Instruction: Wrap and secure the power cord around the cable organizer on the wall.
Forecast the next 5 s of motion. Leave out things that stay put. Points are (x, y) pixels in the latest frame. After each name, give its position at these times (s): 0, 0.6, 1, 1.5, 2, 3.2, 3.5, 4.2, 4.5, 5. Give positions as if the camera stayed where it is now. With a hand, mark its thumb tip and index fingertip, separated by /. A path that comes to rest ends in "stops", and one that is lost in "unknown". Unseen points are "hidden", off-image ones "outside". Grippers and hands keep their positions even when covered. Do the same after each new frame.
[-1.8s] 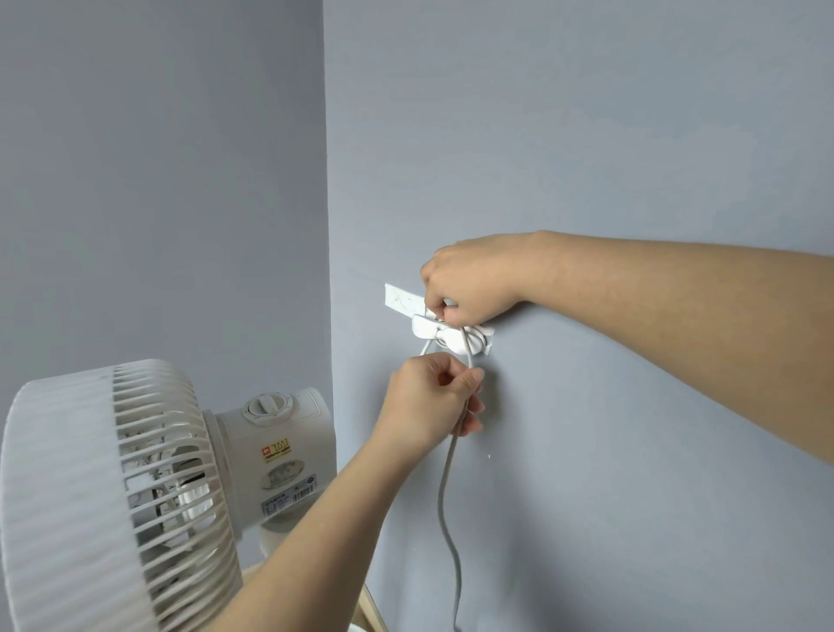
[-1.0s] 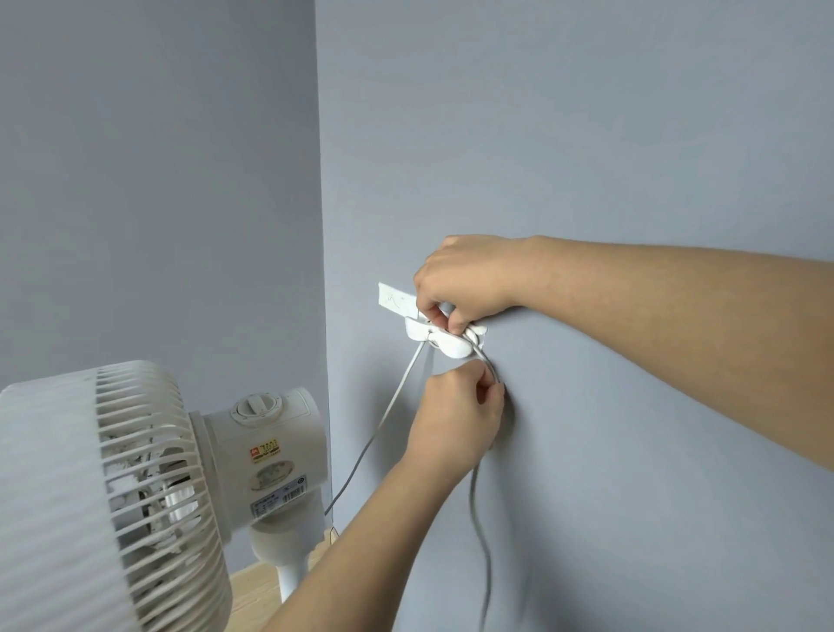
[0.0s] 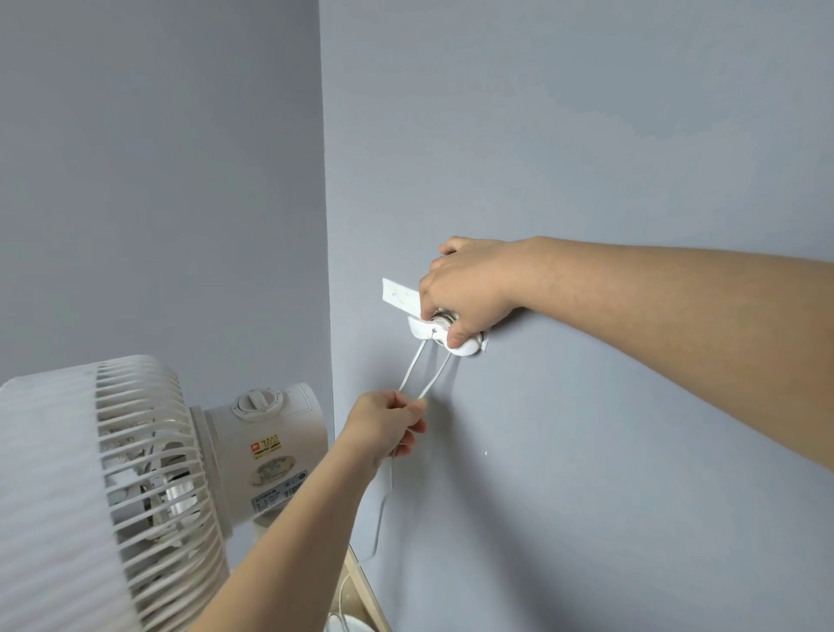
white power cord with plug: (435, 377) (420, 347) (417, 357) (387, 339) (418, 333) (479, 333) (487, 349) (488, 356) (481, 356) (475, 355)
left hand: (421, 399)/(417, 415) (396, 341)/(388, 360) (381, 307)/(397, 318) (373, 359)/(391, 367) (405, 347)/(421, 360) (472, 353)/(485, 363) (479, 380)/(485, 393) (482, 387)/(480, 402) (442, 440)/(461, 414) (440, 432)/(452, 413)
right hand: (448, 345)/(433, 327) (450, 343)/(429, 332) (451, 345)/(427, 333) (441, 297)/(386, 322) (446, 286)/(426, 315) (464, 282)/(457, 302) (458, 303)/(458, 313) (460, 330)/(435, 317) (455, 330)/(425, 337) (440, 327)/(428, 331)

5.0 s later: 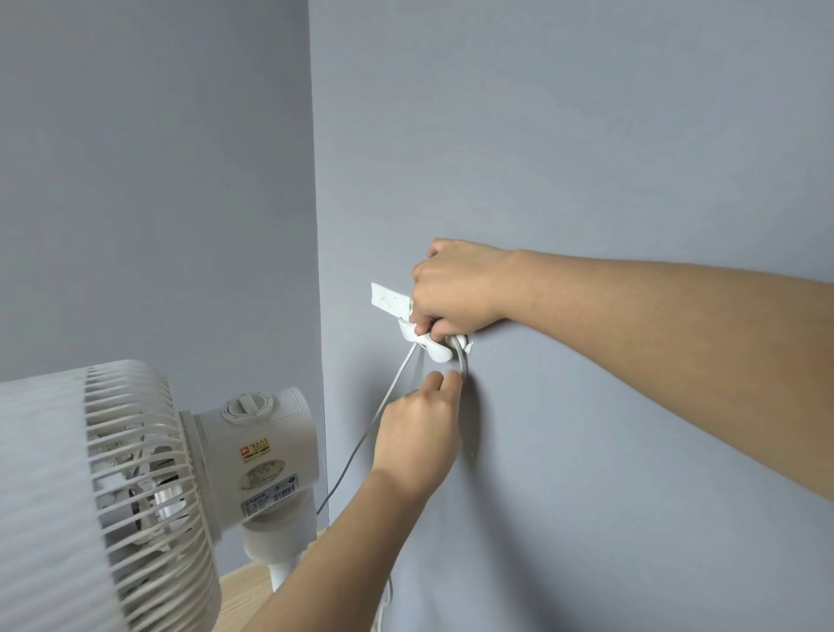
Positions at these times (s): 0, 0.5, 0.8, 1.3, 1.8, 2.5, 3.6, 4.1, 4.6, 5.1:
white power cord with plug: (463, 358) (439, 373) (425, 372) (422, 374) (408, 354) (408, 359) (424, 336) (465, 356) (469, 362) (445, 374)
left hand: (429, 434)/(441, 416) (407, 392)/(413, 395) (397, 382)/(394, 404) (401, 386)/(395, 413) (380, 349)/(376, 372) (374, 315)/(386, 326) (409, 366)/(421, 384) (464, 395)/(461, 409) (471, 408)/(458, 412) (426, 402)/(430, 399)
right hand: (429, 332)/(417, 335) (433, 338)/(434, 343) (430, 326)/(422, 335) (426, 326)/(417, 333) (433, 326)/(436, 332) (435, 322)/(433, 332) (441, 293)/(444, 299) (447, 309)/(447, 322) (445, 329)/(420, 314) (441, 328)/(421, 328)

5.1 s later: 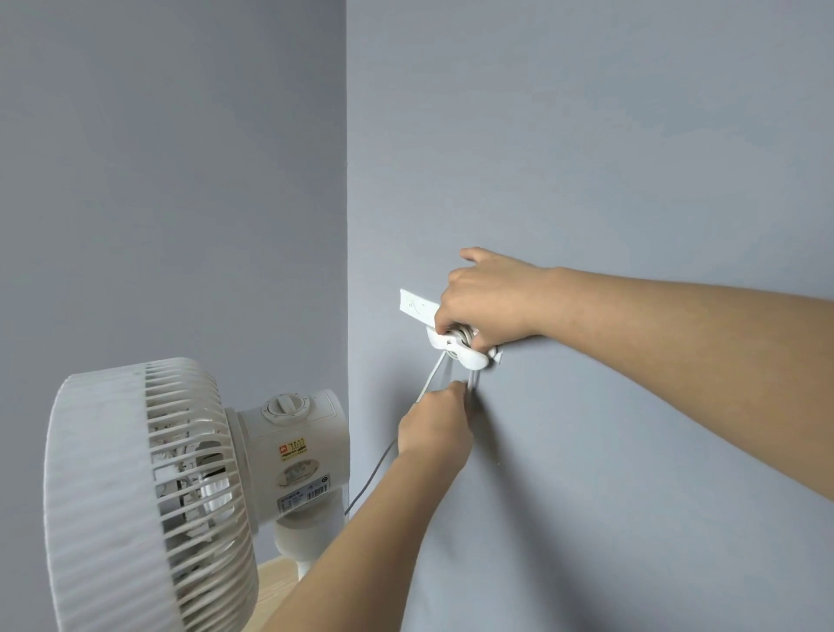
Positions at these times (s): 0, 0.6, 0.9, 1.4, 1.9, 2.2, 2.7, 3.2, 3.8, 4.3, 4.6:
white power cord with plug: (472, 382) (440, 372) (437, 366) (431, 373) (397, 346) (405, 352) (442, 343) (461, 350) (465, 340) (473, 353) (482, 353)
left hand: (452, 408)/(457, 406) (412, 394)/(420, 400) (413, 371)/(417, 382) (412, 319)/(414, 333) (380, 360)/(403, 370) (401, 368)/(411, 375) (427, 369)/(448, 386) (457, 382)/(471, 405) (463, 341)/(446, 319) (462, 346)/(433, 322) (479, 370)/(488, 389)
right hand: (469, 336)/(449, 335) (455, 341)/(455, 333) (461, 342)/(451, 336) (457, 341)/(448, 340) (451, 340)/(446, 340) (441, 324)/(400, 337) (448, 306)/(442, 314) (464, 294)/(470, 302) (468, 298)/(478, 302) (477, 302)/(484, 309) (469, 318)/(473, 323)

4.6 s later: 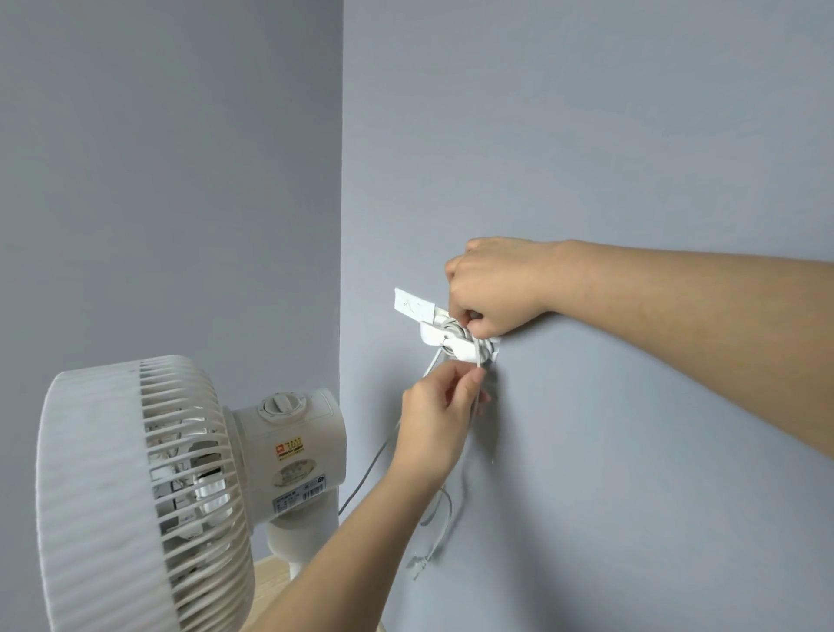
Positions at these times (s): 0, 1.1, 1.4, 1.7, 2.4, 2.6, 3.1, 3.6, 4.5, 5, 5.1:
white power cord with plug: (478, 353) (462, 378) (441, 377) (430, 371) (428, 376) (400, 341) (401, 367) (417, 385) (464, 334) (490, 341) (492, 344)
left hand: (476, 370)/(485, 389) (447, 390)/(443, 404) (414, 398)/(432, 415) (394, 386)/(407, 402) (394, 320)/(403, 339) (385, 353)/(409, 357) (395, 426)/(393, 417) (399, 450)/(413, 469) (458, 361)/(469, 375) (498, 358)/(490, 382) (496, 358)/(491, 381)
right hand: (466, 318)/(469, 323) (457, 339)/(456, 328) (444, 340)/(452, 335) (466, 350)/(459, 342) (462, 345)/(455, 348) (448, 343)/(429, 335) (418, 337)/(421, 340) (435, 338)/(437, 341) (463, 305)/(454, 313) (463, 330)/(460, 320) (465, 333)/(447, 325)

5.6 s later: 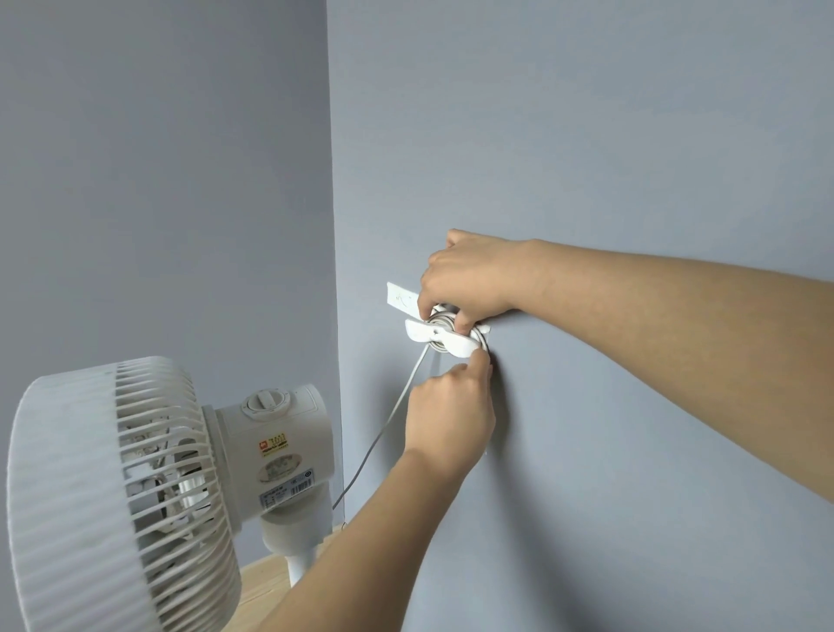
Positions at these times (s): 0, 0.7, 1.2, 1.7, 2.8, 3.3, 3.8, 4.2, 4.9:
white power cord with plug: (481, 341) (476, 348) (449, 365) (446, 368) (431, 362) (425, 360) (420, 359) (402, 337) (471, 334)
left hand: (469, 407)/(472, 395) (442, 438)/(457, 419) (430, 370)/(429, 384) (427, 370)/(420, 384) (404, 361)/(394, 383) (405, 315)/(409, 336) (377, 326)/(399, 332) (387, 353)/(406, 360) (475, 358)/(476, 386)
right hand: (454, 331)/(425, 319) (452, 329)/(425, 323) (466, 313)/(453, 320) (448, 321)/(405, 319) (437, 337)/(430, 323) (439, 335)/(434, 333) (441, 336)/(441, 335) (420, 307)/(404, 324) (446, 292)/(423, 313)

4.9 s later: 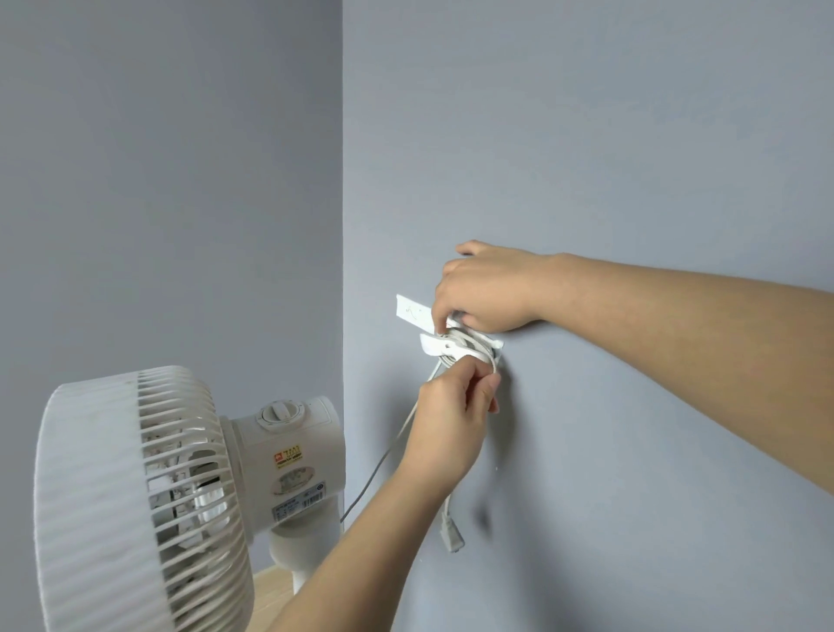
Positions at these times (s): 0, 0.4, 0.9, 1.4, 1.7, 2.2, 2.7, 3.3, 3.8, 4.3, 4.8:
white power cord with plug: (485, 349) (494, 366) (471, 384) (440, 386) (428, 369) (447, 342) (410, 345) (459, 339) (474, 347) (480, 350) (467, 382)
left hand: (489, 374)/(490, 401) (488, 395)/(495, 406) (459, 396)/(443, 423) (412, 400)/(411, 430) (392, 372)/(396, 395) (406, 323)/(413, 334) (394, 354)/(409, 368) (450, 361)/(461, 365) (483, 377)/(483, 396) (460, 447)/(475, 425) (457, 384)/(459, 405)
right hand: (460, 307)/(435, 327) (455, 333)/(448, 332) (466, 328)/(441, 331) (463, 323)/(460, 337) (464, 320)/(450, 336) (472, 309)/(460, 339) (457, 316)/(407, 339) (450, 308)/(431, 319) (456, 323)/(446, 334) (459, 340)/(446, 331) (454, 359)/(418, 347)

